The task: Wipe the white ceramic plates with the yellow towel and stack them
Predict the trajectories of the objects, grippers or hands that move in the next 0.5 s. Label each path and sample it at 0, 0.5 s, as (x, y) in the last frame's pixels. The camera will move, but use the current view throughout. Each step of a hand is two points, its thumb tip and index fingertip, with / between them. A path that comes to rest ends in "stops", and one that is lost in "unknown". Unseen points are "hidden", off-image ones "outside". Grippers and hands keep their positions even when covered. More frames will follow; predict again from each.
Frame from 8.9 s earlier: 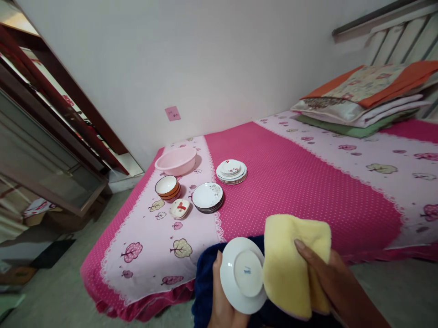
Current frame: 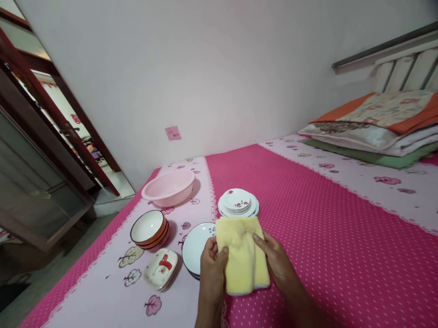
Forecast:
left hand: (229, 245)/(226, 238) (227, 248)/(227, 228)
right hand: (253, 235)/(248, 230) (253, 246)/(239, 238)

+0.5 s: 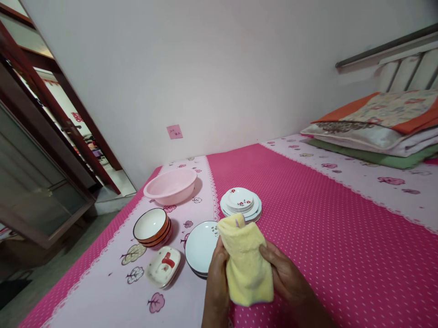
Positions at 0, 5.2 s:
yellow towel: (246, 261) (281, 270)
left hand: (231, 246)/(231, 226) (259, 255)/(257, 254)
right hand: (258, 244)/(243, 236) (271, 248)/(270, 249)

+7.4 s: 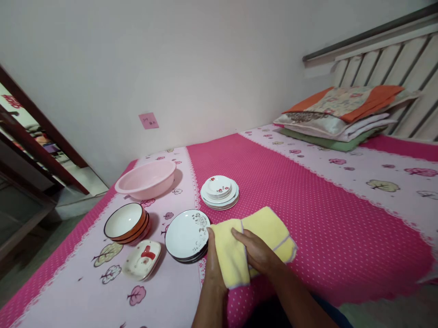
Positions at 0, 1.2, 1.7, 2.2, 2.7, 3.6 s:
yellow towel: (250, 245) (254, 242) (264, 233) (270, 233) (268, 235) (248, 241)
left hand: (214, 225)/(240, 228) (225, 232)/(231, 231) (230, 230)/(242, 232) (238, 233)/(242, 239) (242, 234)/(246, 240) (247, 242)/(248, 232)
right hand: (232, 229)/(226, 234) (233, 237)/(235, 231) (268, 227)/(261, 219) (283, 223)/(277, 214) (265, 224)/(265, 227) (247, 231)/(243, 230)

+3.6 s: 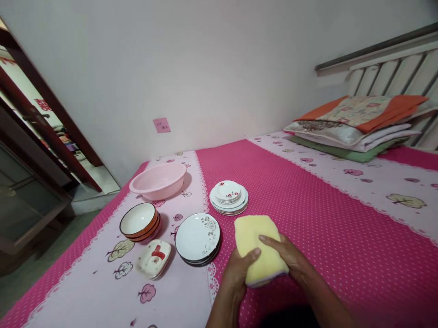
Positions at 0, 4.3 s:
right hand: (258, 237)/(254, 236) (242, 194)/(241, 195)

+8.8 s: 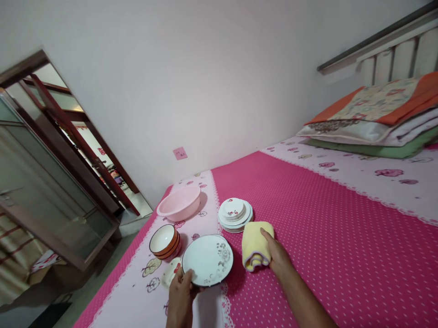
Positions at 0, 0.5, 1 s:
yellow towel: (257, 244) (257, 256) (258, 250)
dark-rimmed white floral plate: (207, 260) (226, 233) (227, 238)
left hand: (194, 266)/(192, 266) (215, 240)/(213, 227) (205, 239)/(213, 230)
right hand: (258, 228)/(255, 233) (253, 232)/(249, 242) (253, 233)/(254, 236)

